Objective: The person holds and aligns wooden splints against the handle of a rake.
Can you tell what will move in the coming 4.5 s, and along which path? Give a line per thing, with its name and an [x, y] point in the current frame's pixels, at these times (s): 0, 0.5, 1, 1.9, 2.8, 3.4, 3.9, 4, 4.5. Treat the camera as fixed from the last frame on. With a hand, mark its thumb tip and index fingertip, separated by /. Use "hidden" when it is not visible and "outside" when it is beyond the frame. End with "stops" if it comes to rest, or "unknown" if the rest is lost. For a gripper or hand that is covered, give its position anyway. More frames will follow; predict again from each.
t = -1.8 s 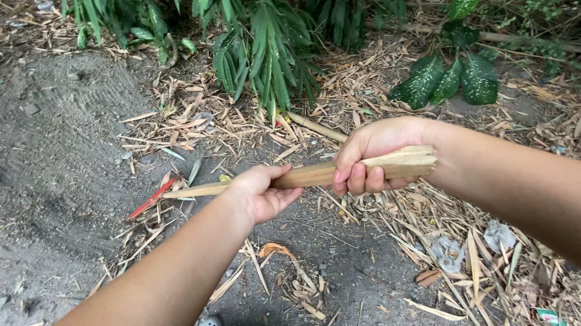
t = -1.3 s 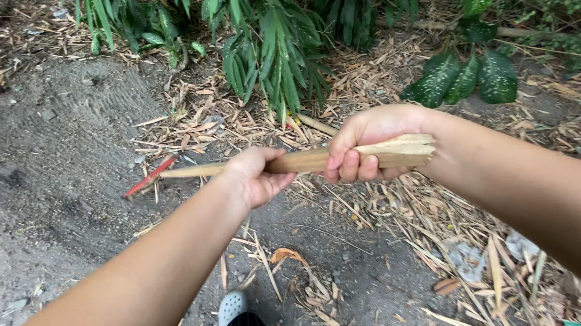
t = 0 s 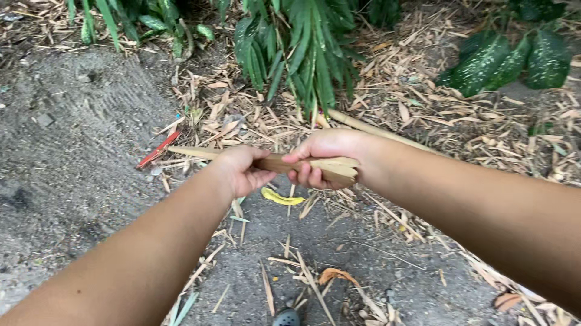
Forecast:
rake with wooden handle and red head: [267, 163] [361, 194] [368, 195] [253, 119] [320, 157] [360, 160] [300, 105] [290, 98] [249, 72]
left hand: [265, 151]/[269, 155] [351, 178]/[351, 181] [352, 175]/[351, 180] [254, 108]/[260, 113] [317, 146]/[323, 149] [352, 145]/[353, 150] [295, 93]/[295, 101] [286, 87]/[287, 94] [257, 63]/[261, 67]
right hand: [285, 160]/[284, 172] [414, 211]/[400, 216] [436, 216]/[423, 220] [264, 117]/[266, 121] [346, 157]/[353, 170] [412, 167]/[412, 174] [328, 107]/[325, 115] [310, 99]/[308, 105] [254, 69]/[257, 71]

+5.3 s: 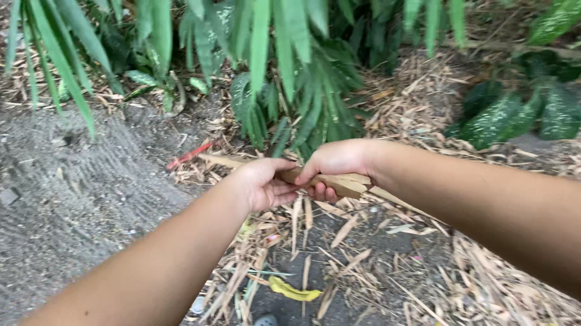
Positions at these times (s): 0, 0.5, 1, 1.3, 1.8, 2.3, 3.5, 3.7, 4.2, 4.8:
rake with wooden handle and red head: [287, 174] [343, 194] [318, 170] [282, 126] [259, 135] [291, 158] [310, 165] [273, 147] [249, 148] [276, 177]
left hand: [291, 164]/[296, 169] [346, 176]/[347, 181] [323, 151]/[322, 159] [286, 113]/[292, 122] [259, 127]/[262, 131] [291, 147]/[300, 160] [309, 147]/[312, 153] [276, 131]/[281, 139] [246, 140]/[254, 145] [273, 167]/[279, 173]
right hand: [299, 183]/[308, 187] [371, 207]/[368, 212] [340, 182]/[343, 185] [290, 135]/[297, 133] [269, 140]/[270, 145] [296, 159]/[297, 169] [325, 179]/[331, 184] [284, 158]/[288, 158] [253, 142]/[257, 154] [290, 175]/[287, 189]

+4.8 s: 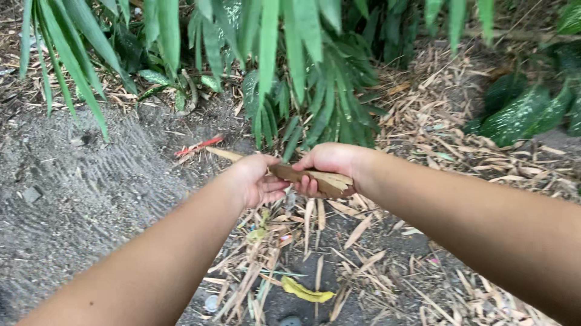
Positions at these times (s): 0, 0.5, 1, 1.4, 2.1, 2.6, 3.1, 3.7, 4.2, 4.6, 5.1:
rake with wooden handle and red head: [280, 170] [337, 201] [398, 229] [386, 215] [338, 168] [372, 214] [475, 313] [513, 319] [407, 209] [380, 199] [418, 240]
left hand: [276, 161]/[283, 167] [334, 190]/[341, 195] [392, 210]/[394, 217] [378, 195]/[378, 203] [338, 157]/[342, 165] [374, 200]/[377, 207] [467, 288]/[465, 290] [489, 277]/[490, 281] [395, 189]/[398, 194] [376, 184]/[383, 189] [408, 219]/[410, 223]
right hand: [293, 169]/[291, 182] [353, 201]/[352, 215] [435, 250]/[423, 255] [419, 232]/[411, 242] [350, 168]/[352, 178] [390, 217]/[395, 233] outside outside [442, 234]/[437, 238] [400, 212]/[409, 217] [450, 251]/[456, 265]

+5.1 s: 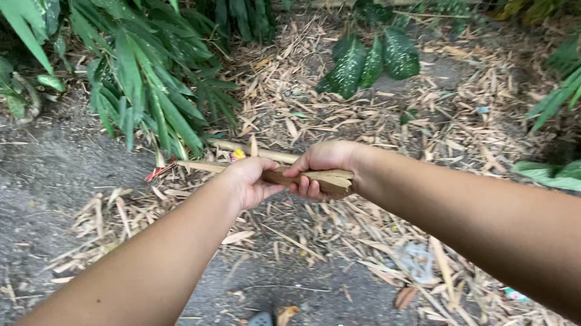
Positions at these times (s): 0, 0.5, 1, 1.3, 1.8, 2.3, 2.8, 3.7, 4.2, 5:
rake with wooden handle and red head: [274, 177] [344, 221] [406, 230] [369, 207] [279, 181] [292, 189] [364, 247] [413, 281] [227, 225] [172, 238]
left hand: [273, 164]/[279, 169] [338, 202]/[344, 206] [392, 204]/[391, 204] [355, 184]/[356, 184] [278, 163]/[285, 167] [289, 173]/[298, 177] [357, 222]/[363, 226] [401, 242]/[401, 243] [230, 194]/[233, 201] [175, 213]/[188, 217]
right hand: [285, 175]/[291, 184] [371, 230]/[372, 241] [454, 256]/[450, 264] [409, 230]/[406, 237] [300, 194]/[303, 197] [311, 195]/[315, 201] [398, 268]/[405, 276] outside [242, 252]/[246, 253] [175, 244]/[187, 247]

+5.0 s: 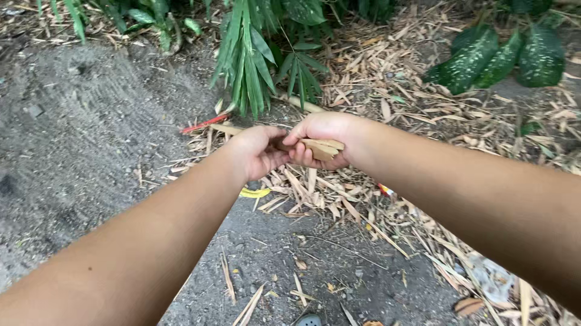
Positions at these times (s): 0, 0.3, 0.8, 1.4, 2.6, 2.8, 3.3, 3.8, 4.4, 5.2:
rake with wooden handle and red head: [278, 143] [302, 163] [379, 192] [380, 168] [279, 125] [303, 136] [375, 159] [384, 147] [319, 94] [330, 116]
left hand: [281, 130]/[288, 136] [306, 150]/[313, 156] [385, 179]/[391, 186] [378, 152]/[379, 156] [284, 114]/[288, 121] [306, 125]/[310, 130] [376, 147]/[383, 154] [381, 135]/[385, 137] [319, 84]/[322, 87] [334, 109]/[340, 116]
right hand: [284, 144]/[290, 149] [311, 163]/[318, 170] [406, 205]/[415, 211] [407, 178]/[407, 187] [287, 119]/[291, 114] [313, 131]/[317, 141] [398, 165]/[403, 171] [410, 156]/[412, 161] [333, 99]/[336, 102] [339, 116]/[343, 120]

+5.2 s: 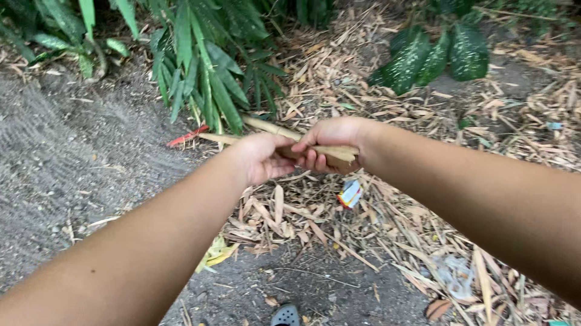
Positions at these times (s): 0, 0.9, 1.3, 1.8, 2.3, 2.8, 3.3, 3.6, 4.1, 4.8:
rake with wooden handle and red head: [285, 150] [376, 240] [327, 245] [158, 230] [92, 222] [171, 229] [253, 253] [317, 271] [322, 279] [123, 322]
left hand: [289, 140]/[296, 146] [383, 214]/[385, 214] [325, 207]/[331, 207] [170, 195]/[178, 195] [100, 199]/[117, 198] [171, 210]/[188, 213] [256, 229]/[267, 232] [316, 241]/[327, 243] [317, 243]/[325, 237] [134, 283]/[151, 274]
right hand: [293, 152]/[299, 157] [408, 267]/[409, 267] [356, 278]/[366, 275] [161, 263]/[180, 255] [79, 220]/[92, 232] [171, 225]/[180, 245] [278, 257]/[284, 284] [359, 281]/[374, 300] [384, 320]/[384, 324] outside

